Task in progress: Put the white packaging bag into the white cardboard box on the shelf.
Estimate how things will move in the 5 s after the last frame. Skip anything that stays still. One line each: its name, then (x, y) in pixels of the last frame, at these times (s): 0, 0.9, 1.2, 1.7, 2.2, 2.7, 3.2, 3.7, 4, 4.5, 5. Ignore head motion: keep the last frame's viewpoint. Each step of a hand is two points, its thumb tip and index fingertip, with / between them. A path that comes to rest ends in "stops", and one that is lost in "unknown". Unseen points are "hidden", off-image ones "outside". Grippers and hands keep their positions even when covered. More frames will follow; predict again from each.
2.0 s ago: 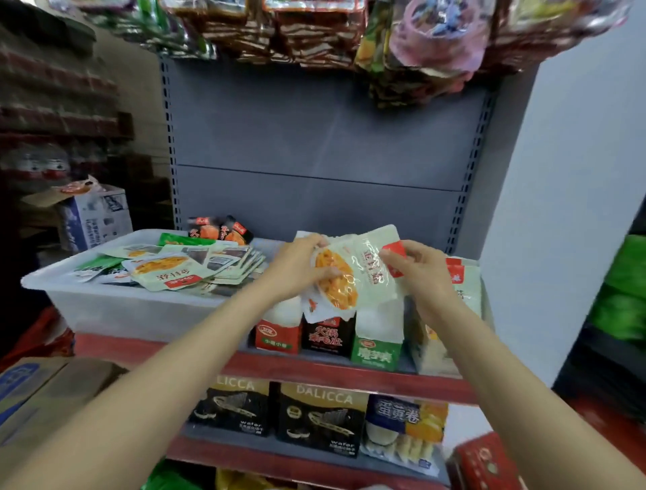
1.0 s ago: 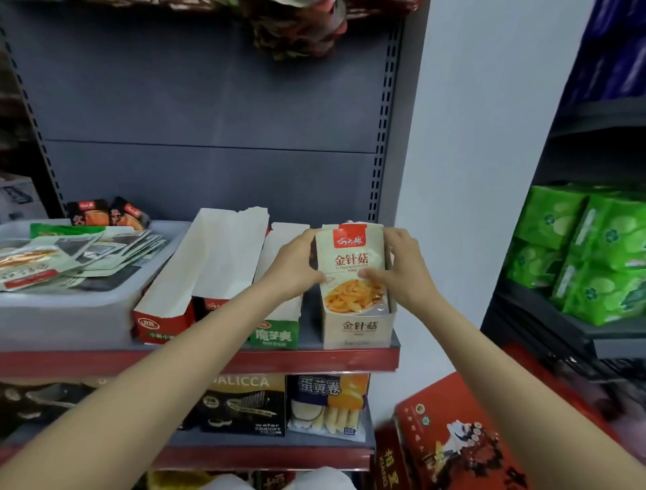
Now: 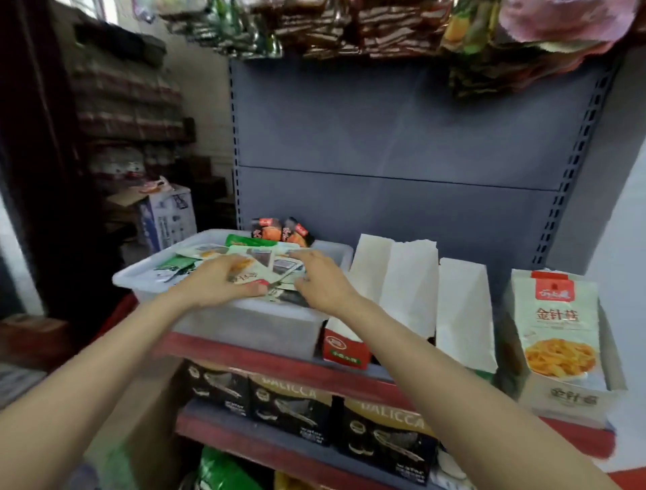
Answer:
white enoki mushroom snack bag: (248, 271) (289, 260) (363, 261) (517, 284) (567, 303) (542, 333) (539, 334) (545, 342) stops
white enoki mushroom snack bag: hidden hidden hidden hidden hidden hidden hidden hidden hidden (257, 261) (305, 231)
left hand: (272, 287)/(251, 263) (308, 297)/(312, 278) (347, 276)/(350, 242) (501, 291)/(480, 286) (518, 322)/(516, 271) (529, 336)/(520, 275) (528, 337)/(530, 273) (369, 274)/(378, 264) (251, 262)/(254, 253) (241, 258)/(233, 266) (276, 225)/(268, 205)
right hand: (301, 279)/(292, 256) (296, 243)/(293, 251) (384, 254)/(372, 248) (556, 284)/(558, 268) (615, 281)/(623, 272) (540, 356)/(544, 273) (534, 363)/(554, 281) (419, 284)/(415, 255) (307, 278)/(306, 251) (272, 284)/(275, 262) (318, 232)/(313, 224)

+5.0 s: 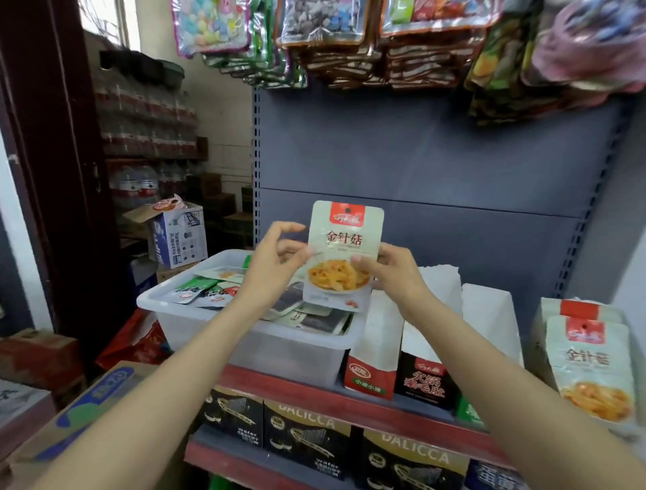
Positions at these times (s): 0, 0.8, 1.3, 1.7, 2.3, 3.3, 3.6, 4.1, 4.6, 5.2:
white enoki mushroom snack bag: (341, 256) (618, 327) (602, 369) (593, 379) (593, 379) (593, 379) (593, 379) (593, 379) hidden hidden
white enoki mushroom snack bag: hidden hidden hidden hidden hidden (299, 272) (374, 271) (577, 307) (583, 369) (586, 371)
left hand: (313, 249)/(305, 229) (598, 325)/(579, 296) (580, 344)/(568, 300) (560, 328)/(552, 298) (282, 309)/(268, 272) (267, 271)/(267, 272) (356, 273)/(350, 263) (571, 326)/(558, 290) (590, 351)/(569, 293) (495, 318)/(496, 297)
right hand: (354, 257)/(348, 248) (632, 323)/outside (612, 375)/(621, 310) (581, 347)/(583, 298) (323, 309)/(323, 272) (329, 264)/(321, 276) (409, 260)/(396, 261) (609, 317)/(636, 297) (627, 367)/(641, 327) (531, 334)/(526, 302)

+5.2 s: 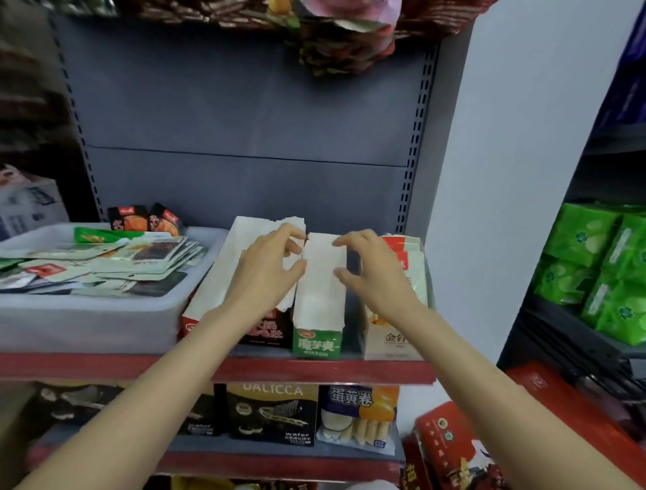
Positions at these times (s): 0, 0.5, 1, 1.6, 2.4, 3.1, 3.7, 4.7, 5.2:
white enoki mushroom snack bag: hidden hidden (95, 259) (64, 229) (348, 239) (396, 292) (392, 300) stops
white enoki mushroom snack bag: hidden hidden hidden hidden hidden hidden hidden (128, 251) (165, 234)
left hand: (304, 257)/(305, 237) (72, 266)/(64, 248) (90, 262)/(81, 255) (18, 207)/(31, 225) (332, 247)/(321, 209) (377, 272)/(370, 244) (129, 249)/(125, 232) (78, 254)/(72, 263) (102, 207)/(107, 217)
right hand: (334, 266)/(332, 239) (128, 267)/(136, 229) (95, 277)/(124, 248) (91, 238)/(97, 223) (365, 218)/(374, 208) (399, 277)/(404, 238) (184, 253)/(181, 228) (103, 249)/(123, 258) (166, 206)/(157, 203)

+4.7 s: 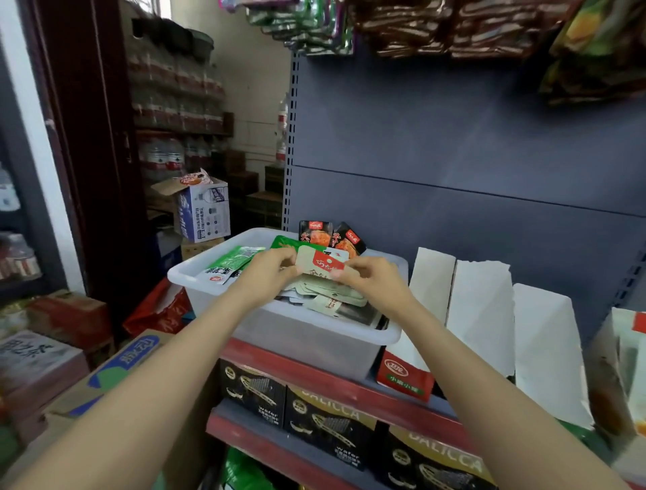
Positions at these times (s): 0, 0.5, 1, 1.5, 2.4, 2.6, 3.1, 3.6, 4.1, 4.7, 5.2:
white enoki mushroom snack bag: (322, 266) (380, 263) (628, 327) outside outside outside outside outside outside outside hidden
white enoki mushroom snack bag: hidden hidden hidden hidden hidden hidden (326, 277) (331, 264) (412, 272) outside outside
left hand: (300, 267)/(293, 273) (358, 235)/(360, 246) (642, 314)/(641, 270) outside (460, 299)/(462, 281) (351, 277)/(348, 261) (331, 296)/(325, 259) (311, 259)/(318, 253) (412, 261)/(398, 222) outside outside
right hand: (329, 269)/(334, 277) (413, 242)/(404, 238) outside outside (506, 320)/(502, 289) (408, 296)/(405, 268) (339, 281)/(339, 284) (339, 276)/(338, 266) (448, 249)/(439, 242) outside outside

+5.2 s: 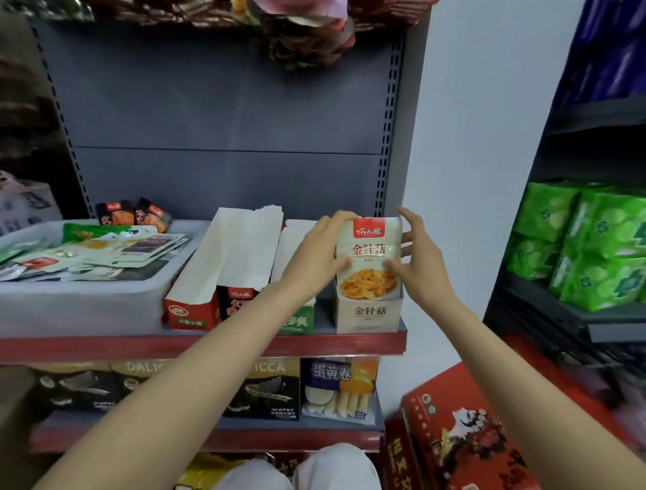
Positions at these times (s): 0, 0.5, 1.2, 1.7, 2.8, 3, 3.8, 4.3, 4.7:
white enoki mushroom snack bag: hidden hidden hidden (125, 250) (212, 225) (296, 234) (367, 269) (366, 279) (366, 279)
left hand: (352, 259)/(357, 214) (349, 265)/(351, 223) (118, 249)/(118, 235) (114, 268)/(110, 245) (190, 211)/(183, 203) (271, 225)/(264, 217) (346, 265)/(339, 263) (329, 242)/(319, 230) (163, 239)/(166, 230)
right hand: (382, 256)/(394, 210) (380, 274)/(389, 228) (172, 251)/(172, 230) (124, 259)/(133, 251) (241, 204)/(235, 204) (321, 208)/(317, 205) (388, 262)/(398, 253) (367, 249)/(375, 223) (199, 251)/(200, 237)

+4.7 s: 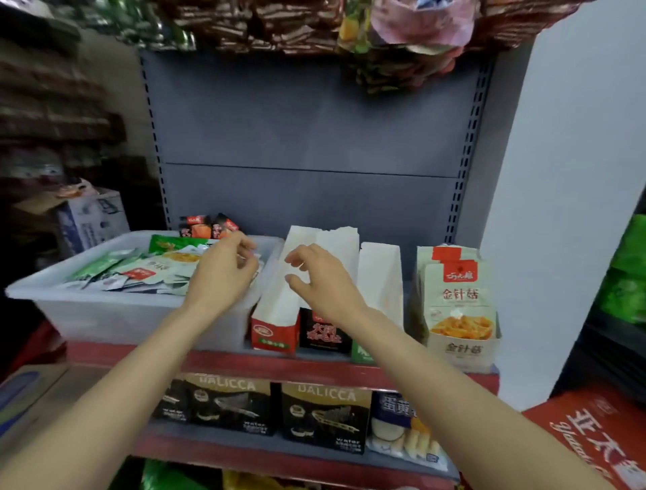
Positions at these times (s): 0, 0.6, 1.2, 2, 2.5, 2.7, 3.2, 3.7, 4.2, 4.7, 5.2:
white enoki mushroom snack bag: hidden (196, 261) (204, 226) (452, 259) (462, 301) (459, 308) stops
white enoki mushroom snack bag: hidden hidden hidden hidden hidden hidden hidden hidden (188, 266) (181, 245) (248, 229)
left hand: (252, 258)/(255, 249) (192, 278)/(193, 257) (179, 222)/(179, 225) (429, 255)/(418, 235) (444, 300)/(442, 270) (442, 308)/(436, 274) (435, 283)/(421, 261) (212, 260)/(213, 252) (184, 281)/(169, 259) (145, 248)/(152, 256) (204, 229)/(204, 222)
right hand: (288, 272)/(287, 257) (211, 256)/(214, 261) (226, 227)/(223, 217) (469, 268)/(475, 245) (479, 311)/(488, 297) (477, 316)/(485, 302) (477, 291)/(498, 255) (266, 273)/(268, 256) (195, 276)/(220, 278) (202, 239)/(210, 250) (274, 251)/(292, 227)

